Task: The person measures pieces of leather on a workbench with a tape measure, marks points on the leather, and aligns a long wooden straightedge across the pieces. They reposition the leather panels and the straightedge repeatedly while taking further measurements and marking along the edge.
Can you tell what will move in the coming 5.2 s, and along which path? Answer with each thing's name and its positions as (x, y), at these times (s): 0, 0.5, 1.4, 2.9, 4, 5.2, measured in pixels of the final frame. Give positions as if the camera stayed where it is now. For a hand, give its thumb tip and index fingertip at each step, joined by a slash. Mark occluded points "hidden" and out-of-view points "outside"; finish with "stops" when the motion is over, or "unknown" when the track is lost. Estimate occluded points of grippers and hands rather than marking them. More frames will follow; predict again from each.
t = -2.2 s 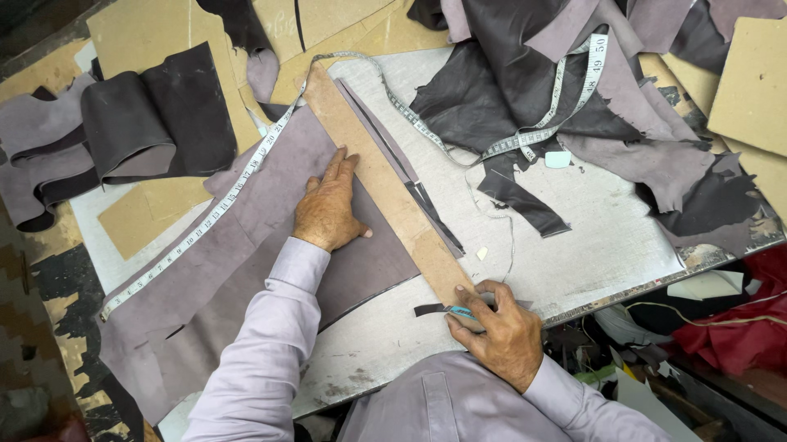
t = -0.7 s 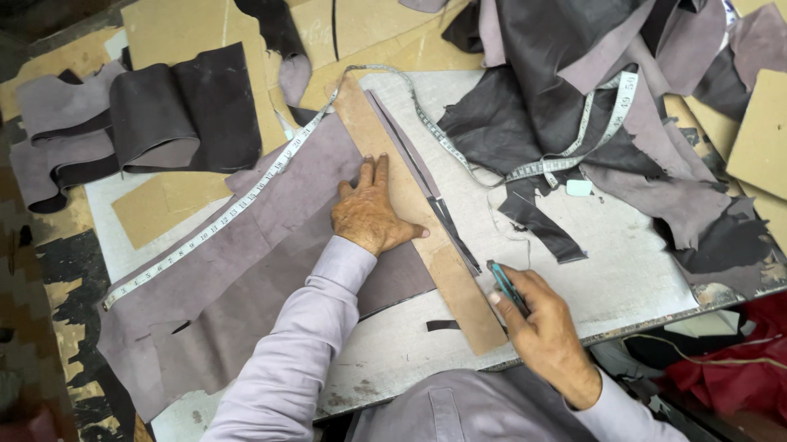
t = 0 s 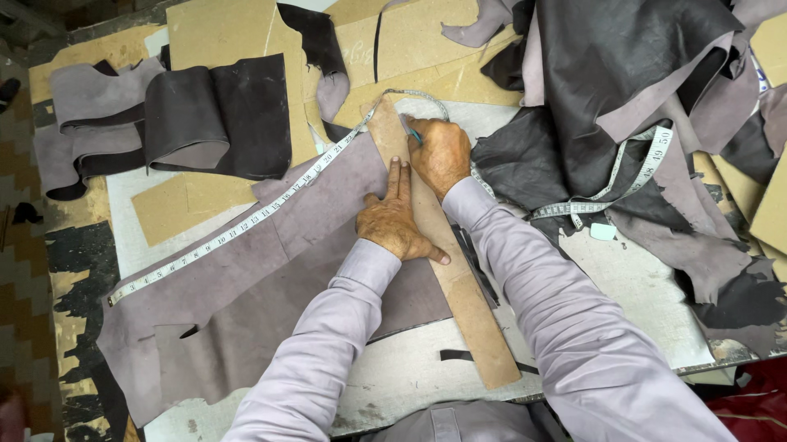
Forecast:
long wooden straightedge: (441, 241) (442, 242) (435, 236) (553, 153) (537, 156) (537, 156)
teal utility knife: (414, 135) (407, 128) (478, 289) (648, 264) (488, 183) (497, 257)
thin mauve leather trimmings: (434, 171) (434, 171) (434, 171) (434, 171) (449, 156) (454, 157)
thin dark leather trimmings: (477, 268) (477, 268) (477, 268) (477, 268) (477, 268) (547, 227)
left hand: (442, 268)/(403, 163) (440, 272)/(402, 162) (443, 272)/(402, 164) (415, 274)/(399, 198) (414, 273)/(399, 192) (416, 271)/(400, 190)
right hand: (404, 132)/(401, 108) (400, 123)/(394, 111) (478, 290)/(474, 268) (601, 278)/(636, 248) (482, 205)/(497, 184) (480, 273)/(488, 258)

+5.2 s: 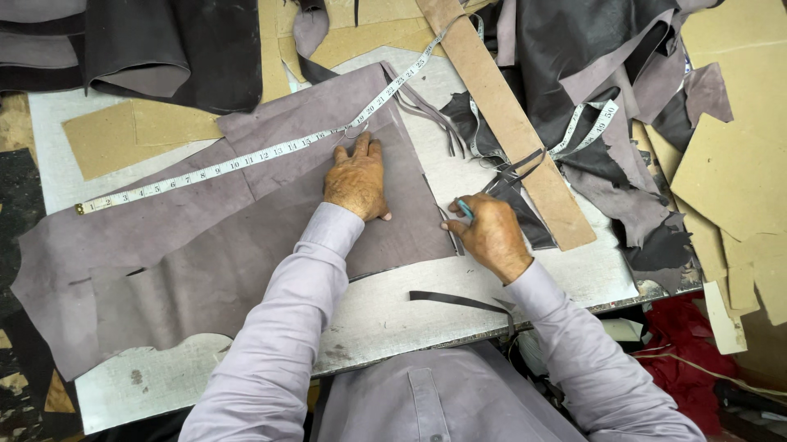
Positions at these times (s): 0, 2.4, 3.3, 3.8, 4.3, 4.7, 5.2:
teal utility knife: (464, 209) (449, 284) (479, 233) (494, 208) stops
white tape measure: (396, 86) (396, 86) (396, 86) (396, 86) (396, 86) (396, 86) (372, 79)
tapered mauve leather panel: (271, 243) (271, 243) (311, 234) (338, 241) (338, 241) (338, 241) (306, 242)
thin mauve leather trimmings: (430, 113) (430, 113) (411, 99) (410, 19) (437, 2) outside outside
right hand: (447, 223)/(455, 210) (446, 266)/(446, 247) (412, 128)/(424, 92) outside outside (420, 65)/(398, 40) (405, 0)/outside

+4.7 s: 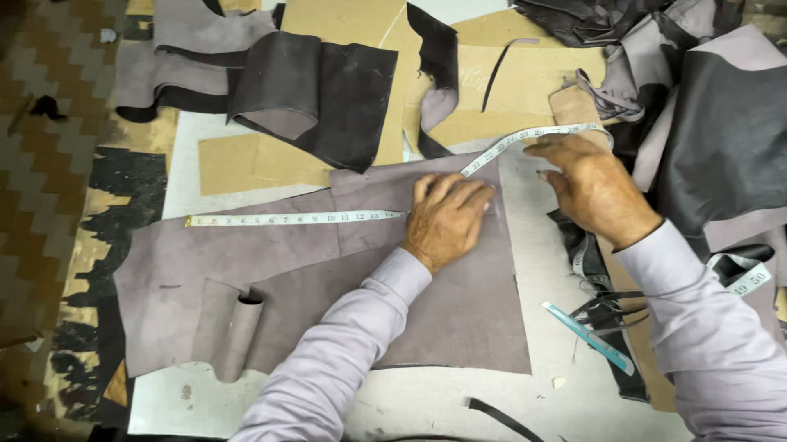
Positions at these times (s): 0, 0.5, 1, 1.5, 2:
white tape measure: (489, 155) (488, 160) (469, 176) stops
tapered mauve leather panel: (412, 319) (377, 306) (359, 308) (390, 299) (313, 326)
left hand: (484, 205)/(489, 189) (277, 342)/(238, 321) (219, 338)/(200, 312) (250, 343)/(229, 298) (229, 331)/(227, 301)
right hand: (548, 172)/(533, 144) (549, 104)/(551, 103) (505, 327)/(546, 303) (523, 328)/(551, 321) (367, 377)/(374, 348)

